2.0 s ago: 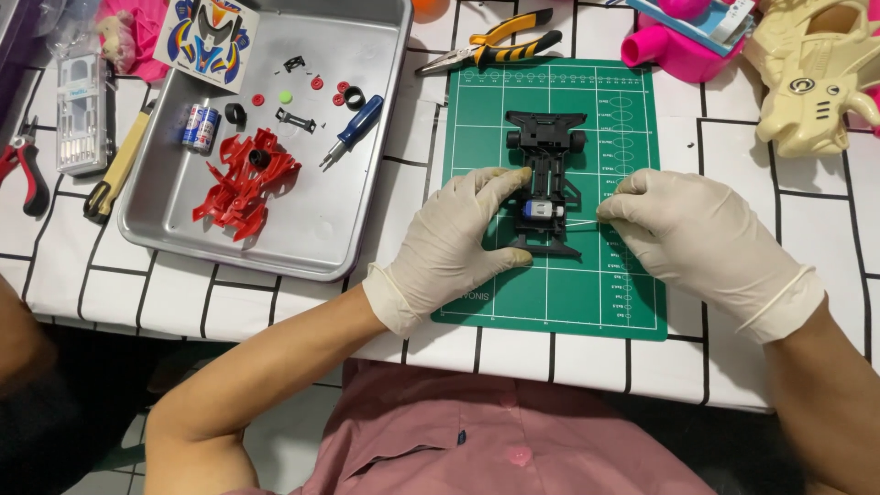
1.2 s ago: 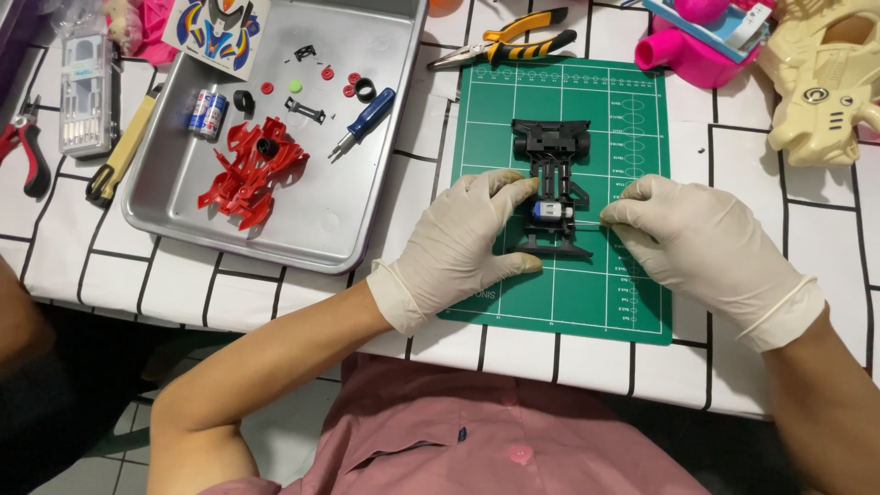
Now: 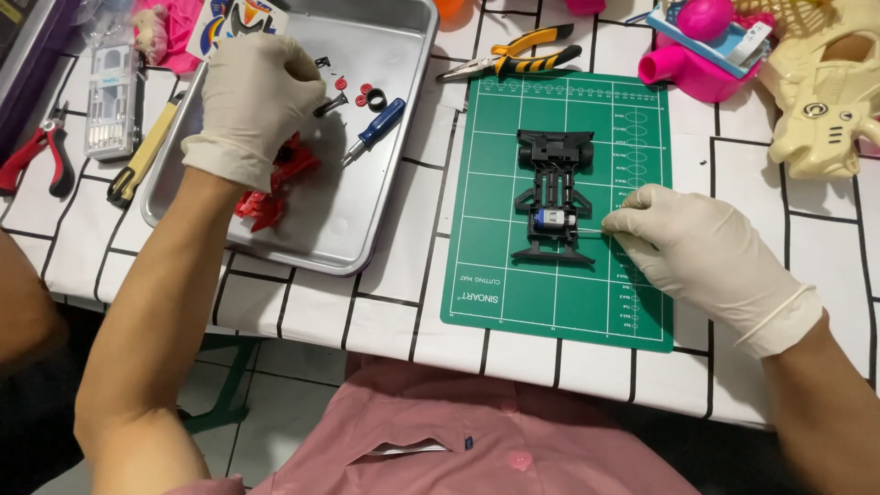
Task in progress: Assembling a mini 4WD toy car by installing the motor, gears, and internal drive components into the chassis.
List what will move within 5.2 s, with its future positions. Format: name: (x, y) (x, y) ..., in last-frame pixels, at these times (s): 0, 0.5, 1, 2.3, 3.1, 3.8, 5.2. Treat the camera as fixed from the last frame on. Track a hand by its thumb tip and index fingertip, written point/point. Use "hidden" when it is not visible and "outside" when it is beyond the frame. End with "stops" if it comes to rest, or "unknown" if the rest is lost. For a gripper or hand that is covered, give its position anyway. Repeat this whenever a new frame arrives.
black toy car chassis with motor: (553, 195) (553, 195) (553, 195) (553, 195) (582, 179) (566, 181) (517, 182)
metal axle with black wheel: (593, 231) (591, 233) (592, 233) (593, 233) (588, 229) (573, 238) (572, 238)
left hand: (306, 86)/(317, 84) (527, 206)/(542, 195) (553, 214)/(550, 220) (572, 203)/(555, 221) (558, 269)/(571, 216) (548, 271)/(554, 224) (550, 268)/(547, 225)
right hand: (613, 237)/(609, 227) (611, 235)/(609, 232) (616, 232)/(615, 233) (620, 233)/(609, 228) (615, 233)/(609, 229) (604, 237)/(594, 232) (592, 239)/(588, 239)

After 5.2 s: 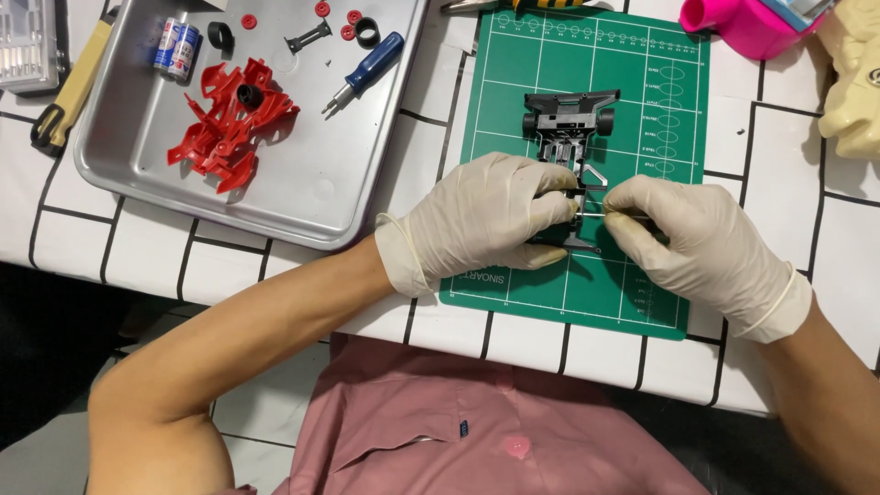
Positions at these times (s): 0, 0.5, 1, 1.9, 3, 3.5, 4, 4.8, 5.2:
black toy car chassis with motor: (564, 158) (563, 160) (560, 158) (555, 151) (567, 157) (638, 118) (620, 133) (599, 102) (599, 103)
metal axle with black wheel: (593, 214) (588, 217) (582, 215) (580, 206) hidden hidden hidden (655, 202) (626, 191)
left hand: (568, 248)/(571, 201) (564, 245)/(562, 204) (558, 245)/(555, 204) (557, 241)/(555, 205) (569, 202)/(530, 146) (644, 214)/(615, 119) (616, 216)/(608, 142) (611, 181)/(591, 120) (612, 181)/(588, 120)
right hand: (616, 217)/(612, 216) (607, 220)/(604, 220) (602, 220)/(600, 227) (595, 215)/(592, 221) (592, 213)/(574, 206) (649, 195)/(624, 173) (633, 212)/(632, 212) (625, 208)/(637, 171) (633, 195)/(625, 183)

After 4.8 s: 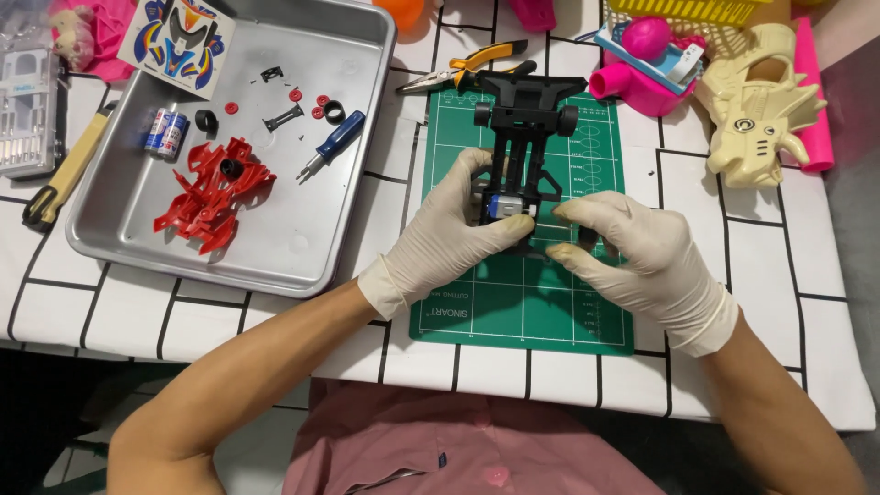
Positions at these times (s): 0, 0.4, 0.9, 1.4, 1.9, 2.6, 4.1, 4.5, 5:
black toy car chassis with motor: (518, 159) (518, 160) (525, 165) (529, 172) (530, 173) (524, 168) (527, 173) (527, 173) (535, 176)
metal axle with black wheel: (576, 235) (554, 228) (565, 238) (550, 235) (550, 239) (549, 231) (546, 233) (569, 242) (570, 245)
left hand: (536, 220)/(516, 173) (536, 220)/(513, 174) (538, 227)/(518, 178) (537, 230)/(518, 179) (539, 239)/(524, 181) (539, 234)/(518, 174) (542, 237)/(521, 174) stops
right hand: (554, 242)/(557, 211) (561, 231)/(552, 221) (556, 244)/(552, 234) (560, 232)/(550, 236) (567, 223)/(562, 243) (564, 218)/(557, 230) (553, 222)/(551, 233) (552, 251)/(548, 237) (562, 250)/(553, 235)

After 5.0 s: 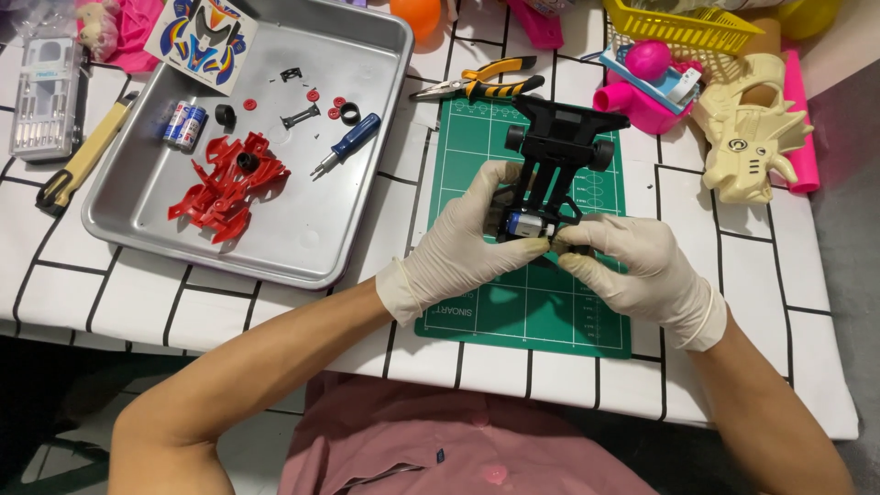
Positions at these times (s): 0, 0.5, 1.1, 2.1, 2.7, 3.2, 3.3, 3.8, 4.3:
black toy car chassis with motor: (546, 180) (558, 187) (534, 164) (536, 170) stops
metal axle with black wheel: (575, 249) (581, 255) (566, 223) (566, 226) (565, 228) (562, 232) (560, 232) stops
left hand: (553, 240)/(535, 178) (550, 243)/(535, 174) (542, 219)/(517, 158) (544, 227)/(519, 163) (545, 229)/(520, 167) (553, 232)/(526, 170) stops
right hand: (567, 254)/(558, 239) (572, 266)/(561, 250) (556, 245)/(553, 219) (557, 245)/(566, 214) (553, 252)/(563, 222) (557, 253)/(562, 222) (556, 252)/(560, 221) (558, 250)/(560, 228) (552, 251)/(554, 221)

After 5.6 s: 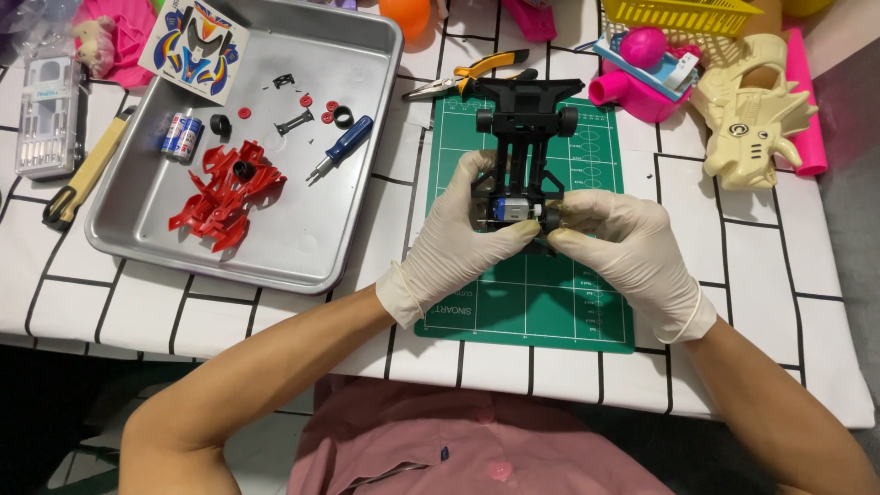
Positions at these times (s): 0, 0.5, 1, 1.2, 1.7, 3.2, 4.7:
black toy car chassis with motor: (520, 162) (519, 164) (520, 166) (516, 160) (518, 165) (525, 161) (583, 153)
left hand: (543, 217)/(511, 161) (539, 216)/(510, 161) (541, 224)/(512, 169) (536, 219)/(510, 163) (521, 222)/(510, 153) (505, 183)/(514, 170) (380, 167)/(372, 115)
right hand: (546, 240)/(546, 207) (543, 242)/(542, 213) (538, 240)/(538, 215) (540, 236)/(541, 214) (538, 243)/(537, 216) (544, 229)/(536, 196) (571, 194)/(581, 162)

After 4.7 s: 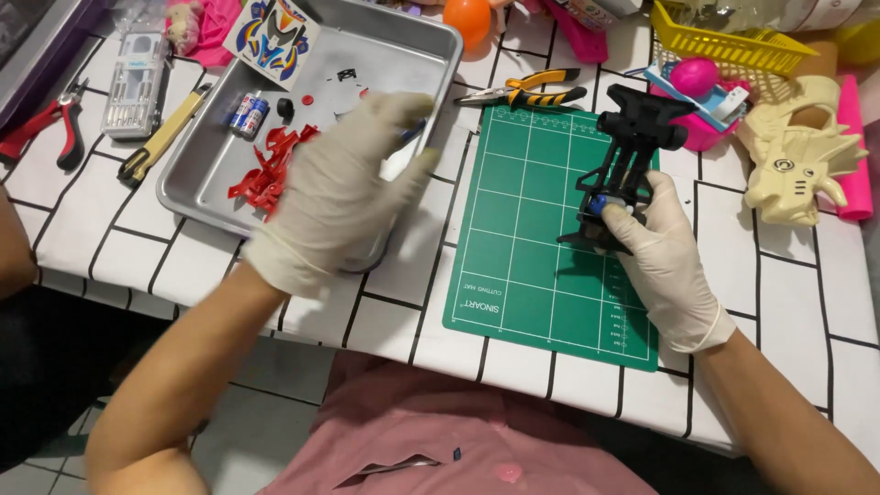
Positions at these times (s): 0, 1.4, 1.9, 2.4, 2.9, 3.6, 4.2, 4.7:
black toy car chassis with motor: (623, 168) (625, 169) (632, 168) (616, 179) (616, 182) (606, 198) (613, 185) (610, 184)
black toy wheel: hidden (532, 213) (535, 205) (556, 217) stops
left hand: (431, 156)/(431, 107) (520, 216)/(547, 193) (558, 217)/(569, 188) (562, 231)/(569, 202) (563, 233)/(568, 205) (557, 231)/(560, 216) (561, 235)/(557, 212) (560, 236)/(559, 209)
right hand: (607, 204)/(619, 177) (602, 203)/(614, 176) (605, 202)/(627, 174) (588, 216)/(610, 188) (591, 220)/(615, 190) (588, 234)/(615, 206) (590, 224)/(614, 196) (585, 222)/(608, 191)

